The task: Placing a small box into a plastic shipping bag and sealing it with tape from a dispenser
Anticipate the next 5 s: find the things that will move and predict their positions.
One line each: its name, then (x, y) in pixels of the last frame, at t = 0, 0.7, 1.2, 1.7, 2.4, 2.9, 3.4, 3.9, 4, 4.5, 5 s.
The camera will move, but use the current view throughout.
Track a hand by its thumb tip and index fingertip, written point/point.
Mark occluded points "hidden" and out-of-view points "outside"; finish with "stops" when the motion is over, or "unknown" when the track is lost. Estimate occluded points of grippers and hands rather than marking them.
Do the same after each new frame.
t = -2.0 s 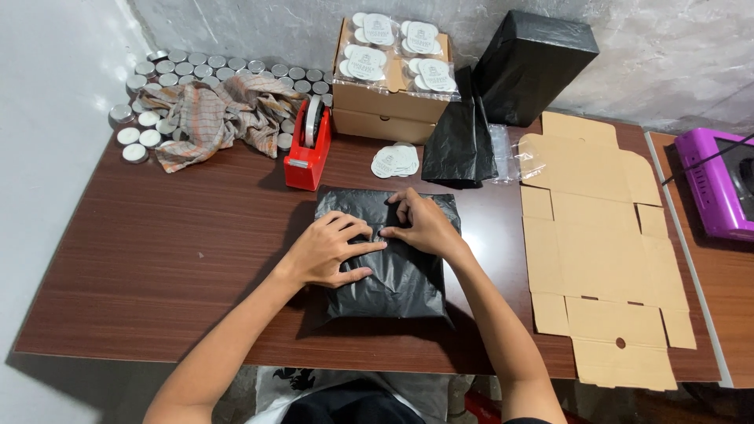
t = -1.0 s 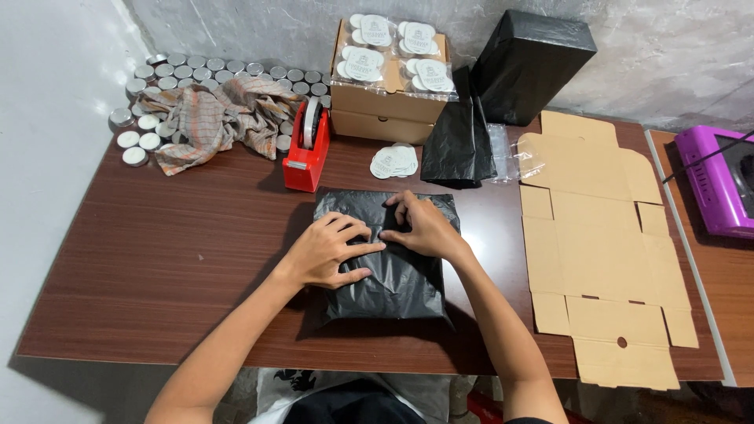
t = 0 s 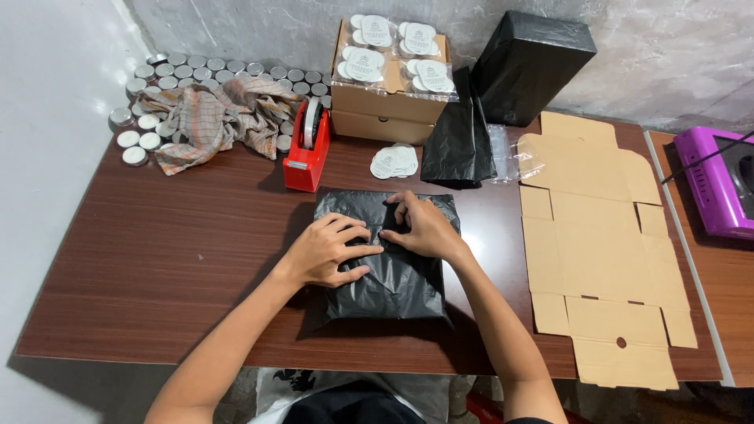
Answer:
box in black plastic shipping bag: (385, 256) (385, 255) (386, 255) (384, 255) (385, 256) (386, 255) (386, 252) (386, 252) (387, 251) (389, 239) (393, 237)
left hand: (370, 268)/(377, 252) (369, 268)/(378, 252) (370, 268)/(377, 252) (369, 269)/(378, 252) (370, 268)/(378, 253) (370, 268)/(379, 250) (342, 222)/(313, 197) (348, 229)/(336, 223) (346, 229)/(336, 219) (338, 215)/(344, 207) (380, 190)/(370, 163)
right hand: (384, 235)/(391, 203) (385, 237)/(391, 202) (387, 243)/(392, 203) (385, 239)/(392, 201) (384, 245)/(393, 201) (395, 216)/(401, 190) (454, 227)/(441, 222) (439, 234)/(432, 226) (425, 242)/(432, 222) (421, 238)/(432, 218) (413, 228)/(409, 223)

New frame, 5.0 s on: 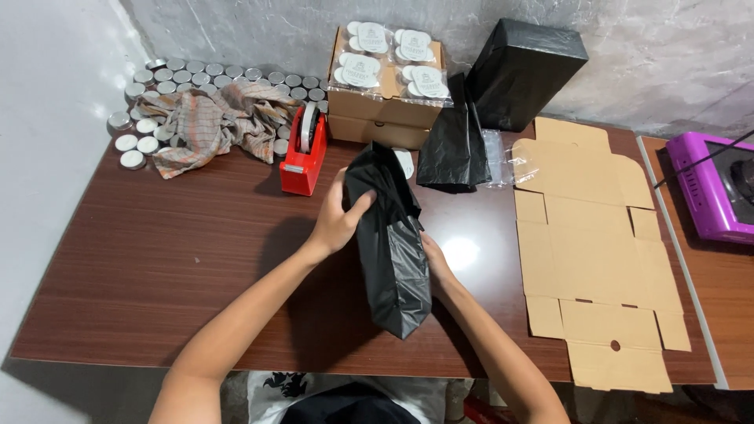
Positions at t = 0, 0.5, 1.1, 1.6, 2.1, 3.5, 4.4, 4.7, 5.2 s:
box in black plastic shipping bag: (388, 240) (369, 237) (372, 240) (374, 239) (375, 239) (381, 241) (377, 250) stops
left hand: (374, 193)/(365, 167) (369, 165)/(368, 156) (382, 154)/(388, 150) (385, 151)/(385, 152) (387, 149)/(388, 150) (392, 164)/(387, 147) (381, 176)/(393, 177) (383, 177)/(384, 188) (378, 183)/(375, 188)
right hand: (408, 232)/(404, 227) (392, 245)/(385, 236) (382, 223)/(386, 174) (391, 227)/(377, 174) (396, 231)/(378, 174) (399, 239)/(373, 190) (394, 241)/(394, 186) (392, 242)/(392, 177) (392, 241)/(386, 185)

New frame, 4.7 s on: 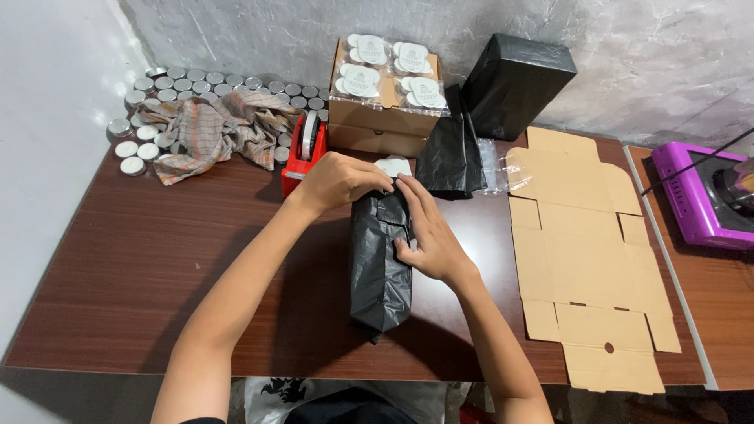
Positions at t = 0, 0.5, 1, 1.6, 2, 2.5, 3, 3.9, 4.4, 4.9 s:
strip of clear tape: hidden hidden hidden hidden hidden hidden (300, 165) (292, 179) (289, 180) (275, 191)
left hand: (386, 181)/(387, 191) (382, 187)/(379, 192) (371, 189)/(366, 184) (366, 175)/(366, 179) (372, 186)/(355, 183) (290, 156)/(287, 157) (296, 165)/(285, 171) (291, 190)/(291, 186) (290, 190)/(290, 186) (279, 195)/(280, 191)
right hand: (396, 244)/(395, 181) (395, 243)/(388, 189) (392, 243)/(378, 195) (391, 243)/(381, 192) (393, 241)/(378, 198) stops

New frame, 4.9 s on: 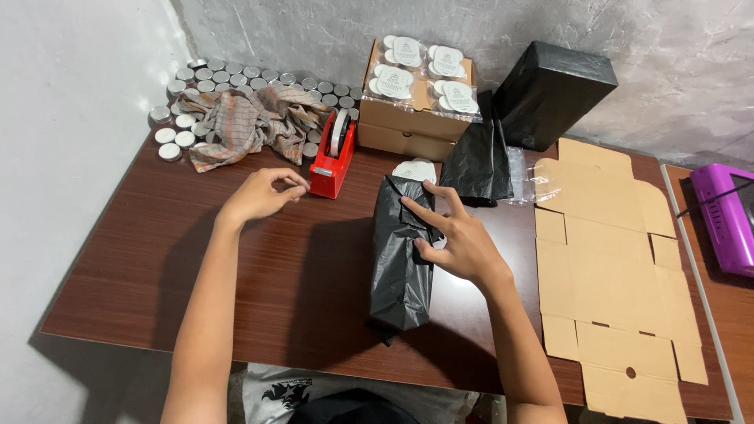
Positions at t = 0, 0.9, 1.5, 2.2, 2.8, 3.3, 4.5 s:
box in black plastic shipping bag: (402, 253) (403, 255) (402, 255) (396, 263) (399, 238) stops
strip of clear tape: (303, 185) (395, 178) (392, 179) (395, 194) (394, 174) stops
left hand: (306, 189)/(308, 185) (392, 190)/(391, 165) (384, 188)/(385, 164) (380, 197)/(381, 172) (385, 181)/(381, 159) stops
right hand: (418, 245)/(404, 202) (419, 246)/(427, 182) (408, 225)/(410, 182) (399, 222)/(405, 198) (381, 241)/(401, 179) stops

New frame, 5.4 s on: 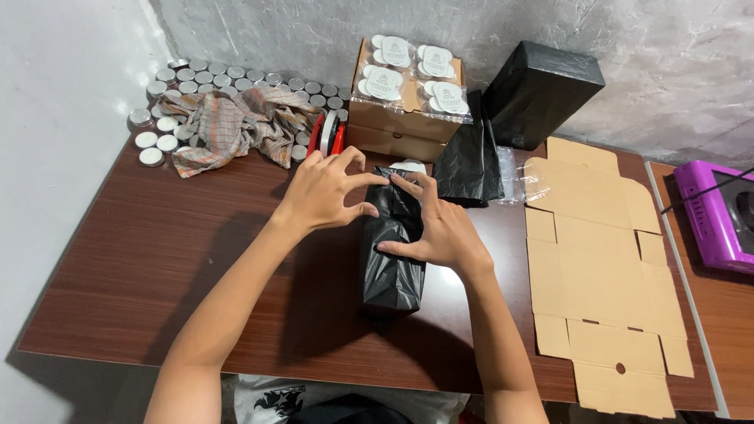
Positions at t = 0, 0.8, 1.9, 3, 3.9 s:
left hand: (382, 213)/(377, 182) (384, 218)/(384, 179) (378, 224)/(381, 179) (372, 228)/(374, 185) (376, 226)/(375, 167)
right hand: (380, 249)/(408, 184) (380, 249)/(404, 172) (381, 250)/(402, 170) (378, 250)/(397, 171) (374, 238)/(384, 183)

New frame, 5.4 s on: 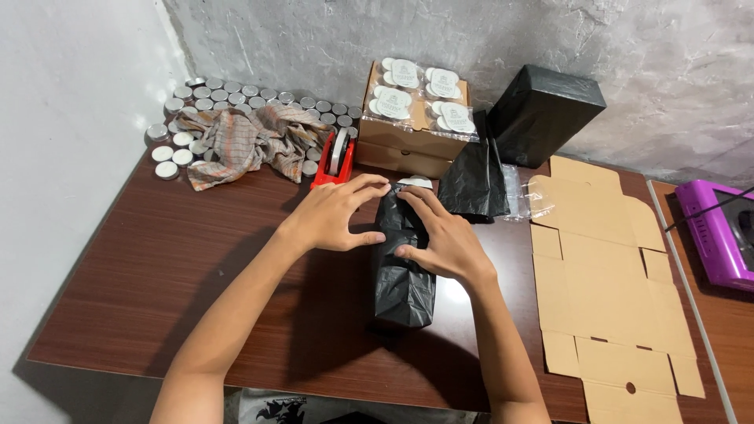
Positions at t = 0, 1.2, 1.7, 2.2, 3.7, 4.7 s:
left hand: (387, 244)/(385, 197) (389, 246)/(385, 199) (390, 246)/(385, 198) (375, 207)/(372, 188) (382, 249)/(354, 247) (383, 247)/(356, 250)

